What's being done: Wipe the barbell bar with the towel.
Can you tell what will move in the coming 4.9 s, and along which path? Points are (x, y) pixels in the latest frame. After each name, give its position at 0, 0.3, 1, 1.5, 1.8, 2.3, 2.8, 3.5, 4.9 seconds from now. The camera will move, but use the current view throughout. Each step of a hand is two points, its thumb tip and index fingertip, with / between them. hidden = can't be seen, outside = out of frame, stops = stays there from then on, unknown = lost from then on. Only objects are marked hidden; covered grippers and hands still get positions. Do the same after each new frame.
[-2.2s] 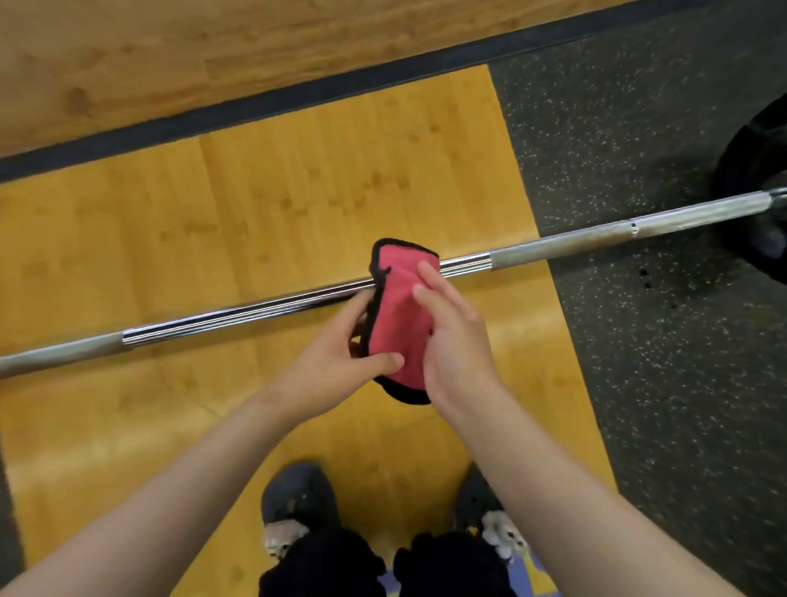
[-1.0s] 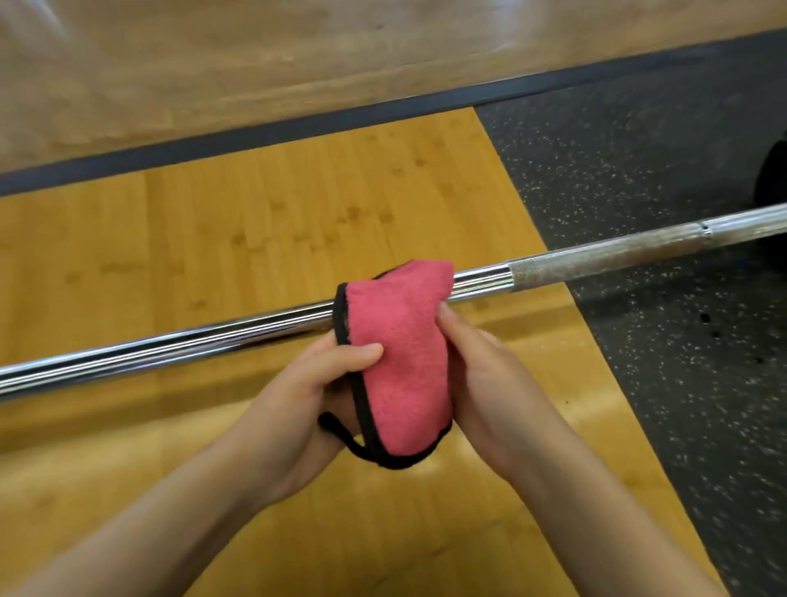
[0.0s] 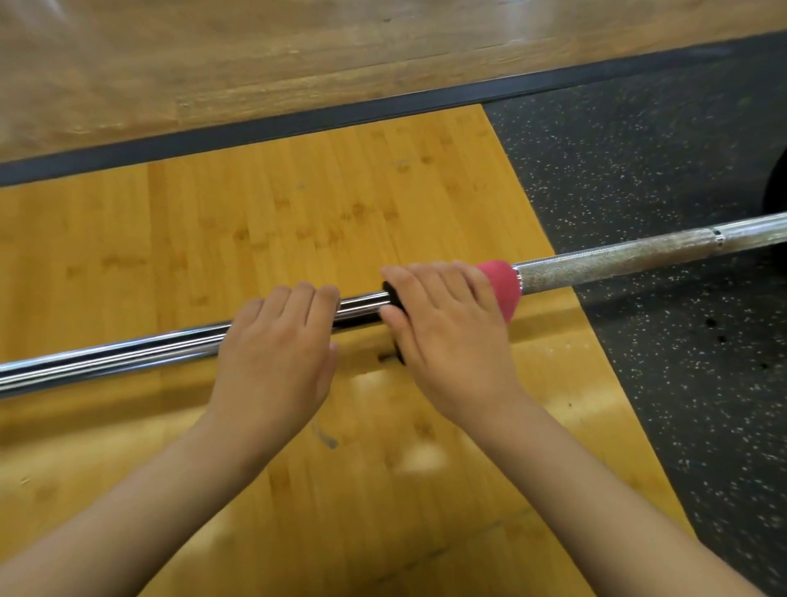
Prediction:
pink towel with black trim: (455, 302) (472, 291) (414, 305) (480, 292) (400, 316) (480, 296) (475, 296) (458, 299) (411, 311)
steel barbell bar: (240, 335) (251, 337) (248, 339) (252, 332) (250, 340) (263, 334) (268, 333) (264, 331) (257, 337)
left hand: (321, 354)/(318, 306) (333, 341)/(316, 325) (314, 330)/(321, 323) (365, 331)/(328, 324) (297, 336)/(320, 323) (338, 321)/(324, 310) (351, 329)/(324, 323) (322, 317)/(318, 321) (302, 325)/(320, 319)
right hand: (391, 299)/(394, 278) (407, 304)/(402, 267) (380, 320)/(360, 273) (452, 311)/(441, 265) (362, 322)/(355, 282) (439, 315)/(429, 272) (449, 316)/(432, 272) (430, 309)/(418, 276) (371, 314)/(356, 287)

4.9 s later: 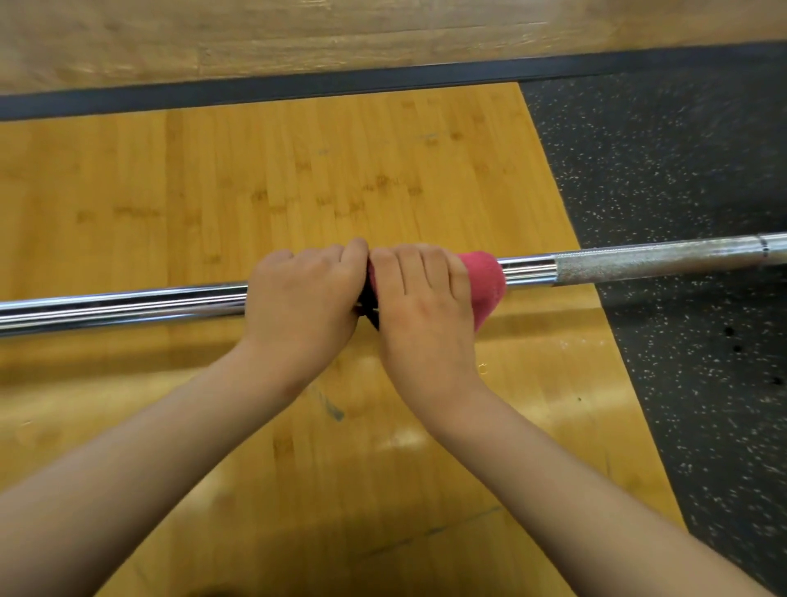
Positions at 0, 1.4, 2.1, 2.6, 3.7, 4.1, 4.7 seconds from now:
pink towel with black trim: (437, 286) (487, 281) (491, 281) (516, 277) (436, 288) (491, 282) (383, 295)
left hand: (323, 289)/(346, 284) (353, 299)/(351, 285) (354, 301)/(343, 282) (364, 290)/(337, 285) (339, 296)/(328, 292) (347, 292)/(328, 290) (291, 307)/(293, 279)
right hand: (396, 285)/(383, 256) (443, 275)/(437, 254) (443, 280)/(434, 253) (475, 283)/(460, 251) (387, 272)/(381, 258) (450, 276)/(436, 251) (335, 274)/(328, 270)

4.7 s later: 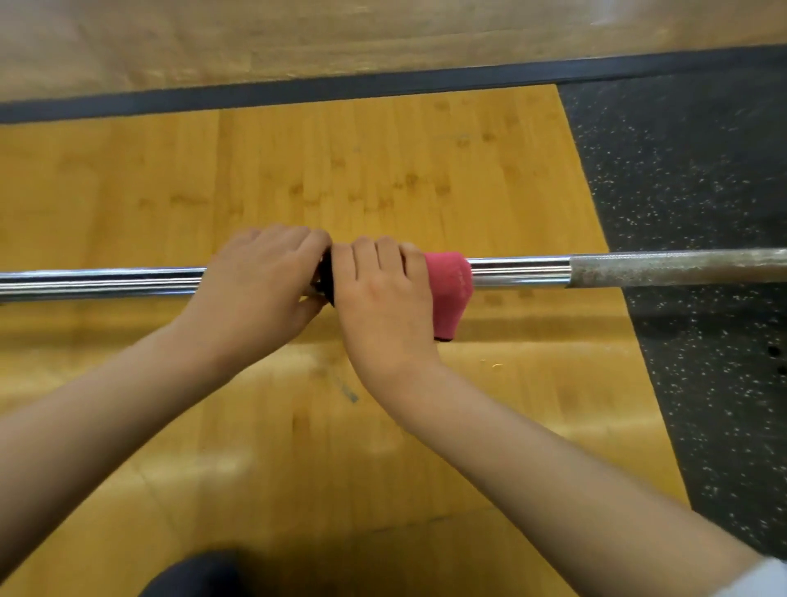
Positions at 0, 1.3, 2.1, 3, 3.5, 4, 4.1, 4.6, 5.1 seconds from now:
pink towel with black trim: (400, 286) (245, 287) (257, 289) (346, 278) (266, 285) (355, 284) (315, 288) (368, 281) (275, 290)
steel barbell bar: (295, 278) (256, 280) (247, 283) (249, 278) (251, 280) (245, 280) (241, 281) (233, 280) (247, 281)
left hand: (314, 291)/(317, 266) (177, 305)/(176, 262) (191, 288)/(157, 285) (222, 296)/(185, 282) (181, 278)/(173, 283) (216, 297)/(186, 278) (189, 304)/(183, 287) (210, 323)/(178, 300) (200, 298)/(183, 287)
right hand: (355, 263)/(350, 259) (205, 271)/(216, 260) (220, 284)/(233, 268) (313, 263)/(309, 256) (227, 267)/(224, 265) (324, 274)/(316, 259) (277, 268)/(278, 263) (347, 295)/(331, 260) (239, 278)/(245, 266)

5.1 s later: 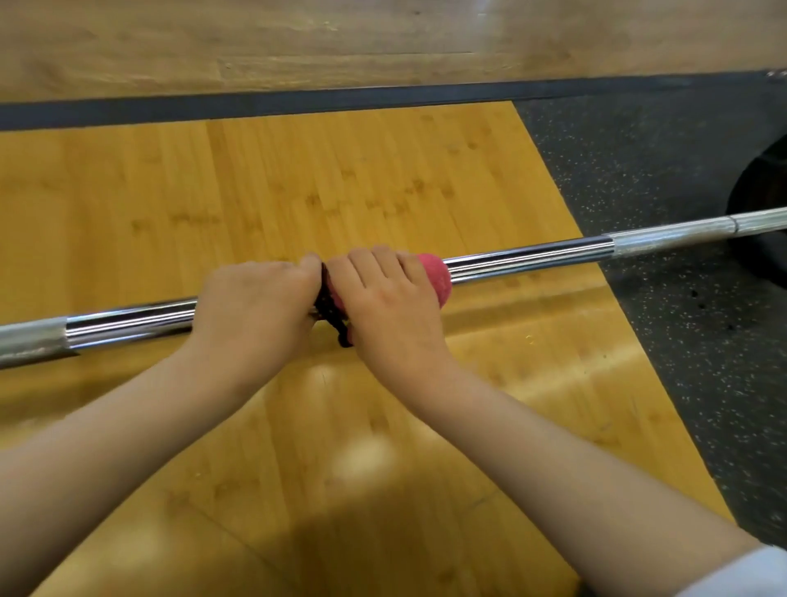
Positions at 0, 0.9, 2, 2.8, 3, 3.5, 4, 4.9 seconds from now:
pink towel with black trim: (385, 291) (433, 279) (399, 287) (336, 297) (224, 319) (307, 300) (186, 330) (191, 330)
steel barbell bar: (342, 288) (349, 288) (350, 287) (357, 284) (349, 284) (347, 285) (338, 287) (353, 285)
left hand: (285, 314)/(286, 302) (346, 325)/(309, 311) (298, 298)/(309, 296) (198, 332)/(191, 286) (109, 323)/(107, 315) (122, 325)/(118, 309) (33, 331)/(53, 339) (46, 328)/(57, 339)
right hand: (351, 283)/(345, 273) (396, 271)/(388, 259) (361, 280)/(354, 270) (294, 285)/(282, 277) (172, 293)/(169, 299) (271, 293)/(259, 285) (119, 299)/(119, 312) (136, 295)/(132, 307)

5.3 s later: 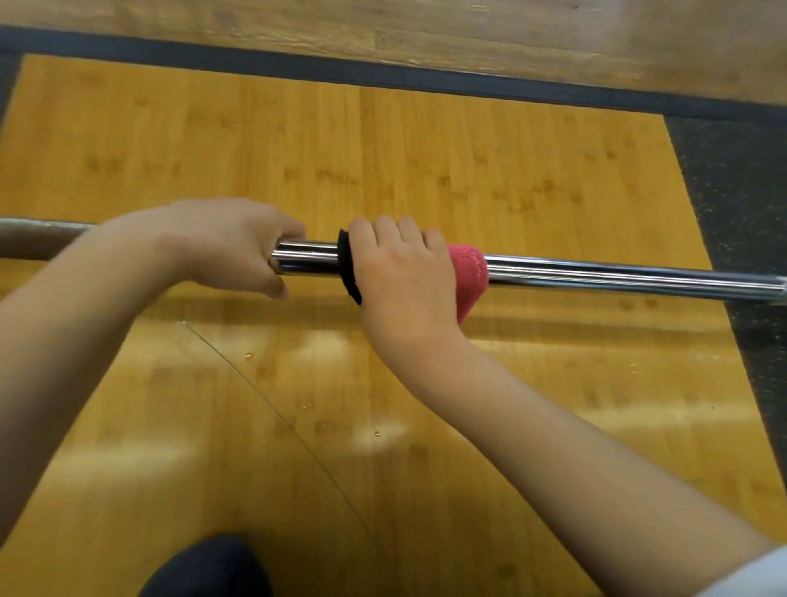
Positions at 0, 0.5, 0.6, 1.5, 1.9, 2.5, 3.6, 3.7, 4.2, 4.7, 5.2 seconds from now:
pink towel with black trim: (414, 273) (380, 274) (416, 272) (429, 275) (350, 283) (407, 279) (357, 279) (358, 277) (414, 279) (403, 277) (350, 278)
steel barbell bar: (507, 271) (526, 273) (526, 273) (507, 272) (509, 276) (499, 271) (501, 273) (502, 273) (495, 273) (507, 275) (513, 278)
left hand: (286, 283)/(282, 264) (280, 260)/(284, 255) (298, 290)/(282, 272) (289, 283)/(280, 274) (241, 252)/(253, 253) (275, 275)/(272, 254) (236, 257)/(252, 261) (229, 254)/(249, 245) (272, 257)/(275, 248) (281, 284)/(279, 277) (239, 262)/(252, 261)
right hand: (386, 253)/(369, 249) (351, 265)/(338, 252) (389, 270)/(372, 254) (406, 280)/(393, 257) (311, 240)/(297, 259) (376, 250)/(357, 257) (323, 245)/(306, 263) (328, 250)/(313, 256) (379, 256)/(369, 258) (372, 266)/(360, 256) (309, 245)/(301, 259)

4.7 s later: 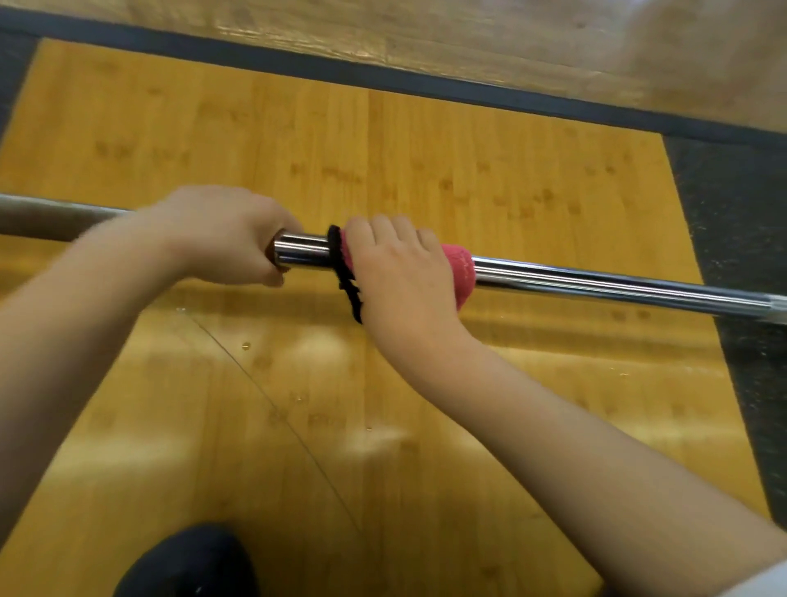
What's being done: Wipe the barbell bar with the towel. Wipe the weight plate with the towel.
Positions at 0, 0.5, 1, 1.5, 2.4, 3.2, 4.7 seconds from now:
pink towel with black trim: (403, 271) (352, 270) (472, 278) (360, 268) (382, 267) (369, 230) (238, 220)
steel barbell bar: (504, 275) (511, 276) (504, 276) (518, 277) (486, 272) (483, 244) (491, 291)
left hand: (284, 273)/(283, 265) (244, 247)/(258, 247) (280, 290)/(272, 273) (245, 239)/(267, 234) (274, 226)/(281, 229) (274, 191)/(282, 196) (197, 186)/(231, 178)
right hand: (374, 258)/(363, 249) (315, 234)/(305, 248) (444, 283)/(435, 257) (324, 235)/(314, 242) (347, 237)/(340, 243) (337, 194)/(330, 210) (180, 286)/(188, 194)

